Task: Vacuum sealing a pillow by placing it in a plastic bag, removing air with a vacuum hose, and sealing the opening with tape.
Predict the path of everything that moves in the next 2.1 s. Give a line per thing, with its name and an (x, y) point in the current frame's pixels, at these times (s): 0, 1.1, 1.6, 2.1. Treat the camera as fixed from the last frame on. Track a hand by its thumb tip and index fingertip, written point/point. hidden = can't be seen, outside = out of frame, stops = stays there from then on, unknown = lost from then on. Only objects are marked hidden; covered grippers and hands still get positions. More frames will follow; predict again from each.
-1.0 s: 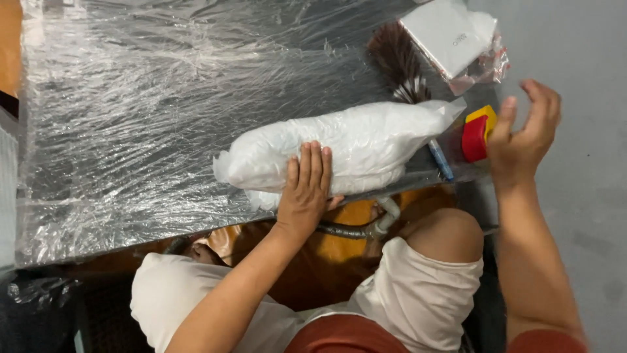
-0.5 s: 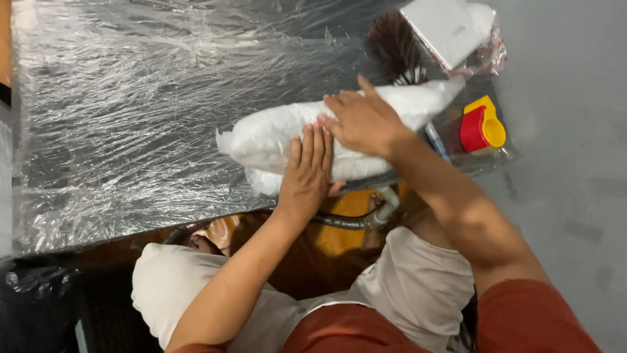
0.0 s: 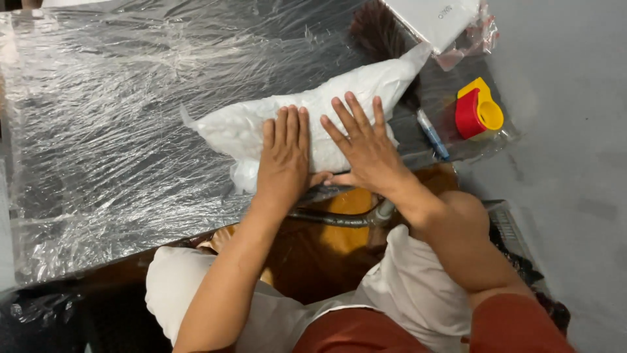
white pillow in clear plastic bag: (309, 127) (341, 115) (300, 122) hidden
black plastic bag: hidden (566, 292) (516, 293) (530, 292)
left hand: (329, 182)/(302, 112) (351, 130)/(333, 97) (295, 119)/(281, 127) unknown
right hand: (330, 183)/(320, 117) (337, 195)/(345, 133) (484, 265)/(492, 270) (483, 279)/(485, 268)

